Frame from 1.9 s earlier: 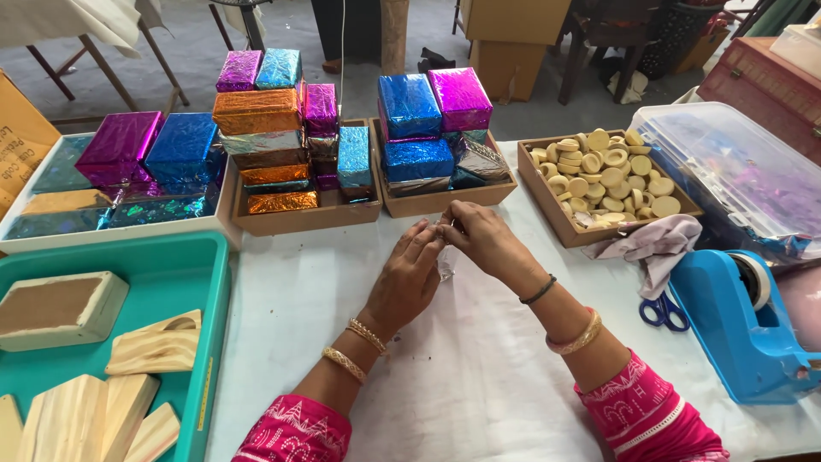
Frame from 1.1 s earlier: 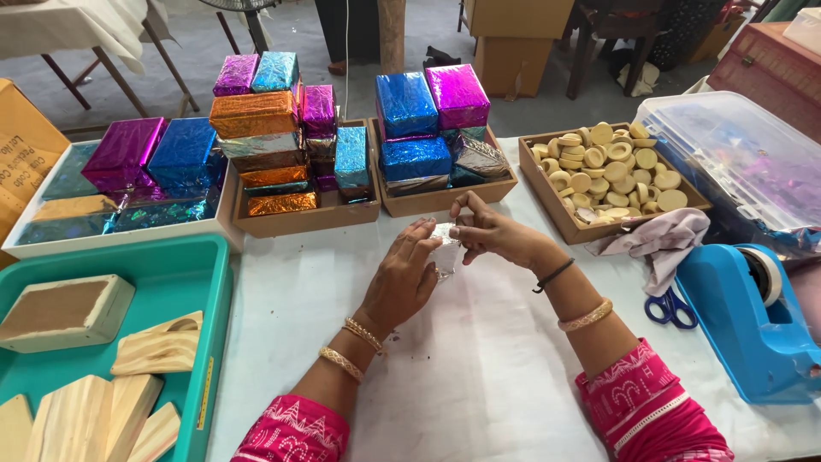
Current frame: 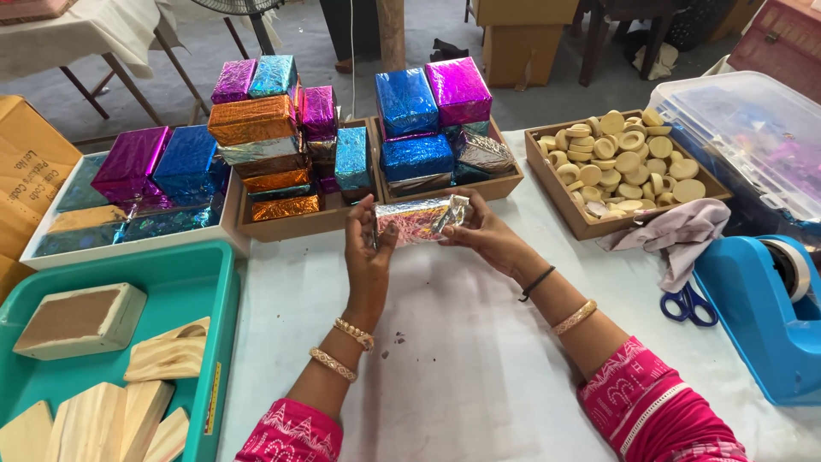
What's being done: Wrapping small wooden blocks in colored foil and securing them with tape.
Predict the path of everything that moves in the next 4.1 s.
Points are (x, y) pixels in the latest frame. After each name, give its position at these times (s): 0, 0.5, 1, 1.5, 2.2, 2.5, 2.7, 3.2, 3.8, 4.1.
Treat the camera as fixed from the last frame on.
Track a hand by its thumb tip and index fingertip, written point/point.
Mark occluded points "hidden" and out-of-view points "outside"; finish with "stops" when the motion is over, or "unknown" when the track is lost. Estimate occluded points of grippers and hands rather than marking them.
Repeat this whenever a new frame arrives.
silver foil-wrapped block: (418, 221) (434, 223) (421, 237) (420, 239) (422, 236) (419, 235) (419, 237) (421, 238) (427, 243) (424, 249)
left hand: (394, 223)/(372, 196) (421, 249)/(416, 227) (430, 245)/(413, 207) (436, 255)/(411, 203) (430, 250)/(410, 204) (429, 251)/(411, 205) (432, 248)/(410, 204) (431, 251)/(418, 213) (427, 235)/(416, 226) (424, 225)/(412, 222)
right hand: (448, 230)/(446, 193) (446, 220)/(451, 187) (441, 220)/(441, 200) (427, 233)/(428, 218) (440, 228)/(452, 219) (428, 240)/(436, 223) (431, 236)/(435, 225) (428, 225)/(426, 218) (449, 195)/(455, 184) (433, 228)/(442, 203)

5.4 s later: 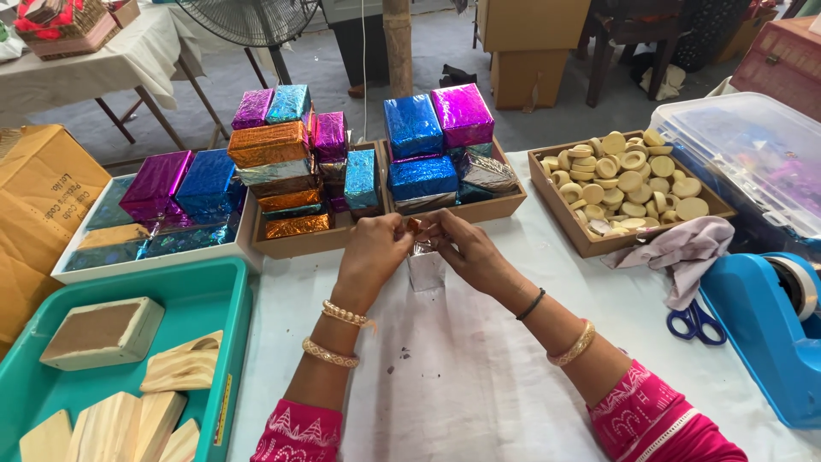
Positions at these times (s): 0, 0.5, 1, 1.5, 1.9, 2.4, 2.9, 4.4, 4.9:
left hand: (412, 238)/(402, 236) (413, 229)/(405, 230) (422, 236)/(414, 233) (422, 243)/(421, 238) (424, 259)/(425, 245) (428, 263)/(424, 247) (429, 259)/(422, 243) (417, 256)/(415, 243) (416, 250)/(413, 245)
right hand: (432, 241)/(421, 223) (430, 238)/(420, 222) (430, 236)/(425, 214) (430, 232)/(423, 206) (441, 219)/(435, 200) (421, 235)/(417, 208) (425, 239)/(413, 214) (494, 199)/(504, 179) outside

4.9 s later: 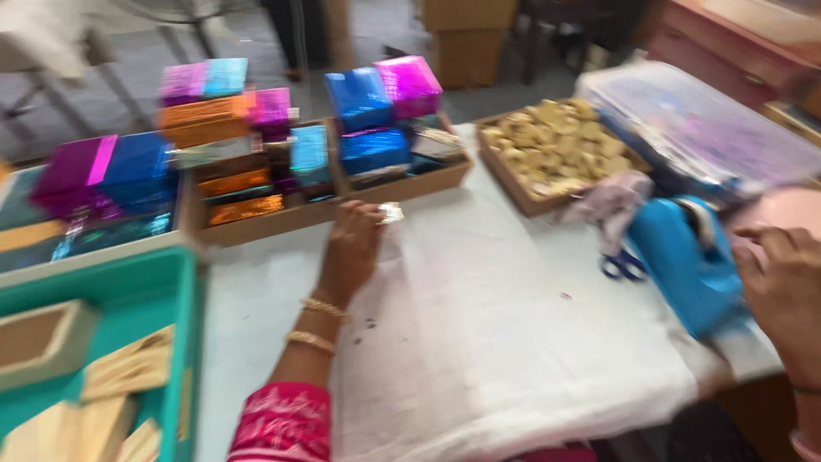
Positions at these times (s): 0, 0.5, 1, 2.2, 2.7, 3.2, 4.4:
silver foil-wrapped block: (390, 228) (381, 227) (382, 228) (387, 227) (386, 228) (388, 225) (415, 203)
piece of clear tape: hidden hidden (737, 243) hidden (381, 209) (387, 205) hidden
left hand: (383, 223)/(381, 218) (378, 222)/(378, 215) (378, 224)/(378, 216) (378, 226)/(379, 219) (376, 230)/(379, 218) (377, 227)/(376, 208) (408, 216)/(419, 195)
right hand: (744, 245)/(748, 244) (753, 265)/(757, 267) (760, 260)/(756, 260) (496, 222)/(498, 221) (381, 206)/(396, 205) (383, 211)/(391, 196) (448, 193)/(409, 227)

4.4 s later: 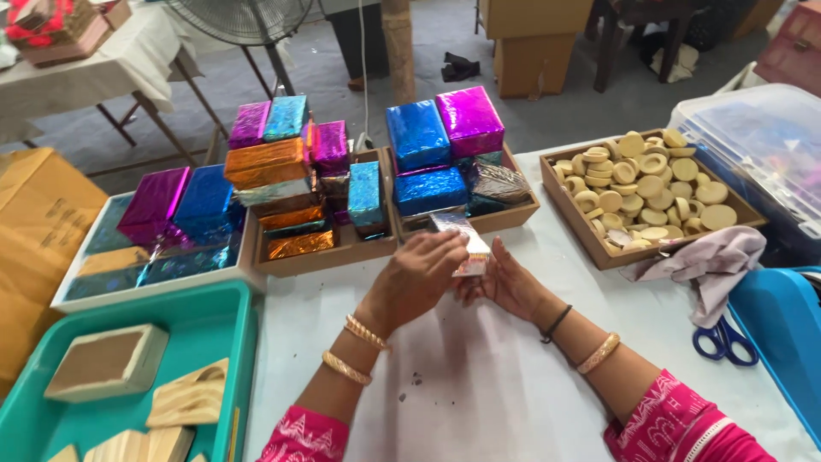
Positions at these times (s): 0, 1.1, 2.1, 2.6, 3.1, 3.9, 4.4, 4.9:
silver foil-wrapped block: (462, 244) (370, 162) (370, 170) stops
wooden box with swivel lid: (189, 395) (189, 395) (189, 395) (189, 395) (189, 395) (213, 386) (200, 373) (273, 279)
left hand: (452, 266)/(464, 247) (361, 181)/(345, 180) (377, 182)/(340, 167) (261, 116)/(264, 136) (191, 191)/(181, 198) (202, 414)/(210, 355) (194, 405)/(179, 367) (251, 314)/(248, 256)
right hand: (498, 237)/(454, 269) (494, 237)/(461, 245) (488, 242)/(459, 255) (478, 257)/(461, 262) (476, 274)/(465, 266) (477, 281)/(467, 274) (467, 292)/(461, 285) (461, 286)/(457, 287)

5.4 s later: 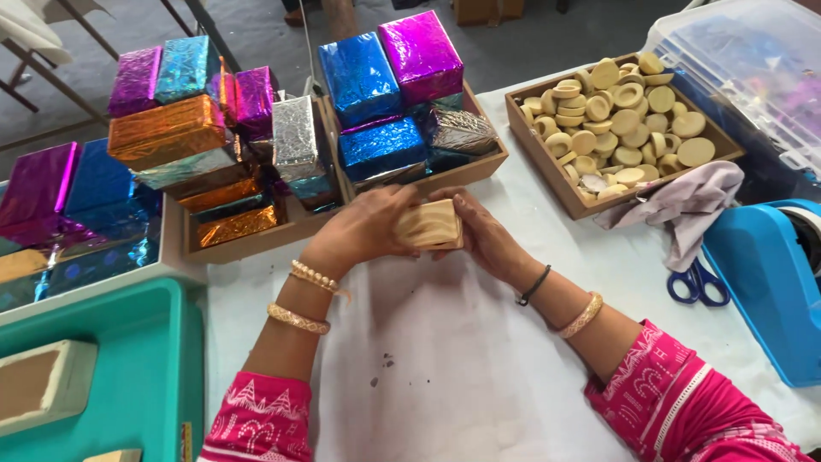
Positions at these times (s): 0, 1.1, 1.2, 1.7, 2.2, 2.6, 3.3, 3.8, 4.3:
wooden box with swivel lid: (427, 226) (411, 232) (413, 234) (411, 239) (392, 237) (387, 233) (390, 233) (477, 248) (438, 262)
pale pink cloth: (686, 203) (686, 203) (686, 203) (666, 206) (375, 293) (357, 279) (411, 290) (443, 296) (518, 218)
left hand: (419, 257)/(414, 205) (396, 235)/(395, 197) (396, 234)/(396, 198) (393, 235)/(401, 213) (394, 235)/(400, 226) (388, 233)/(394, 219) (392, 230)/(393, 215) (421, 260)/(423, 227) (413, 264)/(404, 209)
right hand: (462, 196)/(433, 197) (497, 181)/(509, 172) (568, 152)/(604, 154) (709, 177)/(713, 161) (443, 230)/(437, 218) (410, 286)/(399, 260) (433, 261)/(421, 245) (419, 261)/(400, 231) (464, 196)/(463, 185)

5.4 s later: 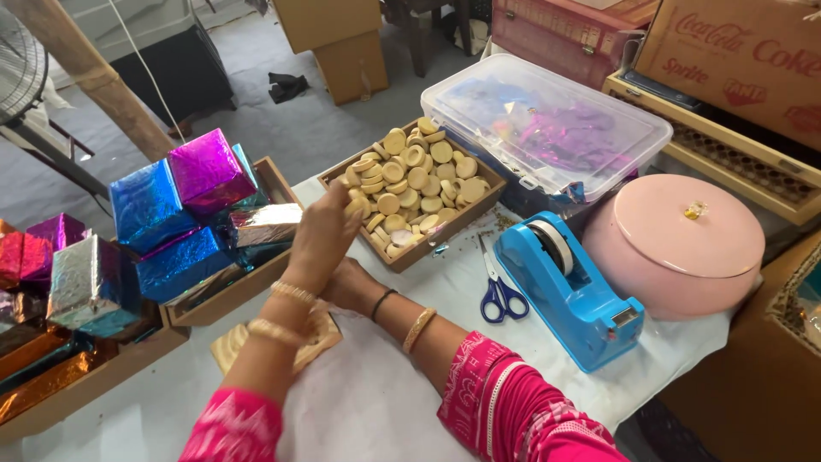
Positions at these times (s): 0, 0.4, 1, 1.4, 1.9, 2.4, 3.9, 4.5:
pale pink cloth: (283, 282) (285, 276) (244, 337) (273, 302) (324, 265) (319, 275) (286, 284) (297, 288)
small round wooden cup: (355, 204) (266, 306) (243, 297) (281, 307) (326, 320) (323, 324) stops
left hand: (361, 211)/(347, 198) (274, 316)/(263, 291) (251, 306)/(230, 291) (276, 310)/(260, 287) (327, 332)/(318, 310) (311, 328)/(314, 320) (297, 319)/(257, 292) (283, 314)/(248, 289)
right hand: (305, 288)/(303, 267) (290, 265)/(288, 250) (248, 328)/(232, 308) (276, 280)/(260, 274) (313, 252)/(320, 244) (315, 272)/(312, 253) (284, 275)/(282, 261) (276, 272)/(284, 277)

